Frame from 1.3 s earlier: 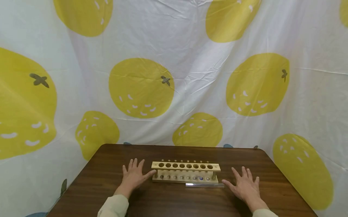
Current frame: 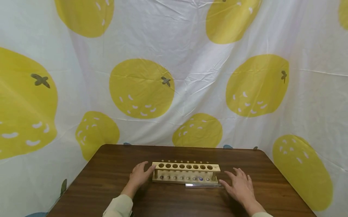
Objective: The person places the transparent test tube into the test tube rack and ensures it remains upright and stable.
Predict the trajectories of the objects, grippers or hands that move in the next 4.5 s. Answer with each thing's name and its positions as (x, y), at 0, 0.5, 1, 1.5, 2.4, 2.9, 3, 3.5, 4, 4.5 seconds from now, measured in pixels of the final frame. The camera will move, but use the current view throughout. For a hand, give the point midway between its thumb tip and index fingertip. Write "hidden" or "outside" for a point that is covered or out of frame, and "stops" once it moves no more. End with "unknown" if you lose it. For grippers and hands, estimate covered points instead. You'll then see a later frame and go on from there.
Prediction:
transparent test tube: (204, 186) (204, 186) (204, 186) (205, 186) (203, 191) (201, 189) (201, 188) (199, 179) (202, 172) (209, 160)
right hand: (222, 172) (213, 176) (204, 181) (201, 183) (201, 187) (199, 184) (198, 182) (198, 176) (200, 164) (208, 150)

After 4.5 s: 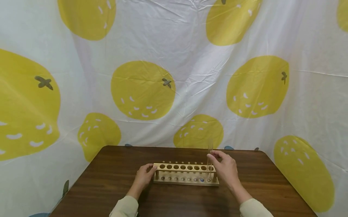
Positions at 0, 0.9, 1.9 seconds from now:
transparent test tube: (209, 160) (215, 152) (211, 164)

